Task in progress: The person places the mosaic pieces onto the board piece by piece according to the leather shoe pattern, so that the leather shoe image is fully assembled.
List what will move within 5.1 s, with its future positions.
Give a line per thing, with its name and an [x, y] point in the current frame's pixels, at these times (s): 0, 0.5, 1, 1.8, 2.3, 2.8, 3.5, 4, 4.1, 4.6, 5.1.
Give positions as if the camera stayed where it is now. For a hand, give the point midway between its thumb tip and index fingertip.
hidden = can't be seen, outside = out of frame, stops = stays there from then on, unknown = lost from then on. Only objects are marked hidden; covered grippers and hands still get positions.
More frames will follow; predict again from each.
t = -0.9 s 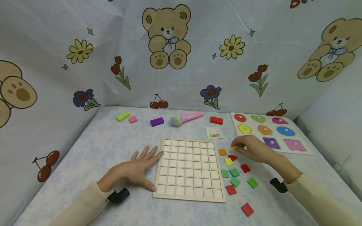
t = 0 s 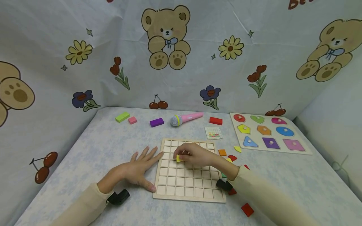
yellow quarter-circle tile: [179, 159] [174, 162] stops
yellow quarter-circle tile: [238, 149] [238, 149] [238, 149] [238, 150] [238, 150] [223, 147] [190, 163] stops
right hand: [178, 158] [176, 162] [174, 162] [229, 150] [239, 152] [223, 147] [191, 163] [192, 165] [192, 166] [211, 154] [230, 159]

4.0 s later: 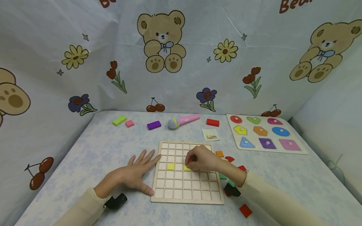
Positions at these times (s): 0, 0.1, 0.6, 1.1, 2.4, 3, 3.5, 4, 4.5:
yellow square tile: [226, 162] [226, 162] [226, 162] [226, 163] [198, 165] [178, 175] stops
right hand: [189, 167] [190, 167] [208, 156] [227, 160] [200, 168] [181, 177] [194, 165] [221, 156] [218, 155]

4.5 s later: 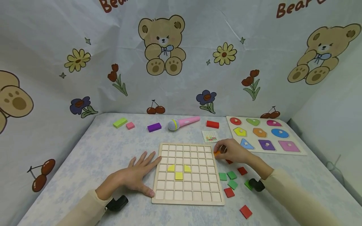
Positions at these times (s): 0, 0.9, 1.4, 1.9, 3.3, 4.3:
orange square tile: [217, 154] [173, 169] [170, 175] stops
green square tile: [231, 175] [231, 175] [231, 175] [231, 175] [232, 175] [206, 170]
right hand: [218, 156] [174, 175] [171, 178] [170, 180] [230, 177] [210, 173]

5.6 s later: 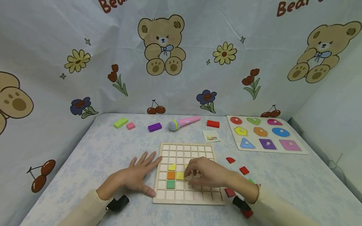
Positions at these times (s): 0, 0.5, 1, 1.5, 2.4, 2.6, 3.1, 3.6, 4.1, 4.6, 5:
red square tile: [244, 170] [244, 170] [243, 169] [213, 167] [179, 184] stops
red square tile: [230, 192] [230, 192] [230, 192] [230, 192] [230, 192] [230, 192] [230, 192] [230, 192] [230, 192] [215, 181] [191, 184]
right hand: [189, 183] [238, 170] [244, 171] [213, 169] [181, 188] [182, 189] [187, 188] [227, 189] [231, 194] [216, 184] [194, 187]

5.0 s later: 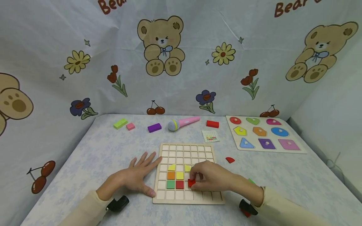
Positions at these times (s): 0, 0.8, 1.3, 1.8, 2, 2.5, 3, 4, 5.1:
lime green square tile: [251, 181] [251, 181] [251, 181] [251, 181] [251, 183] [233, 176] [201, 184] [198, 186] [198, 186]
green square tile: [234, 184] [234, 184] [234, 184] [234, 184] [234, 184] [234, 184] [234, 184] [234, 184] [214, 181]
right hand: [194, 186] [191, 189] [222, 178] [249, 182] [252, 184] [235, 178] [203, 187] [231, 181] [216, 183]

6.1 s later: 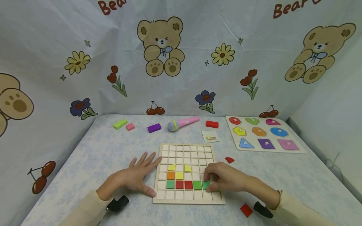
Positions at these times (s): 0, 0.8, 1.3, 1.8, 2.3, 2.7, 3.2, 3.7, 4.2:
green square tile: hidden [223, 176] [211, 170] [189, 177] stops
red square tile: [246, 210] [246, 210] [246, 210] [246, 210] [246, 210] [246, 210] [246, 210] [246, 209] [230, 187]
right hand: [208, 188] [224, 178] [213, 173] [191, 180] [189, 179] [189, 179] [211, 183] [245, 208] [231, 191]

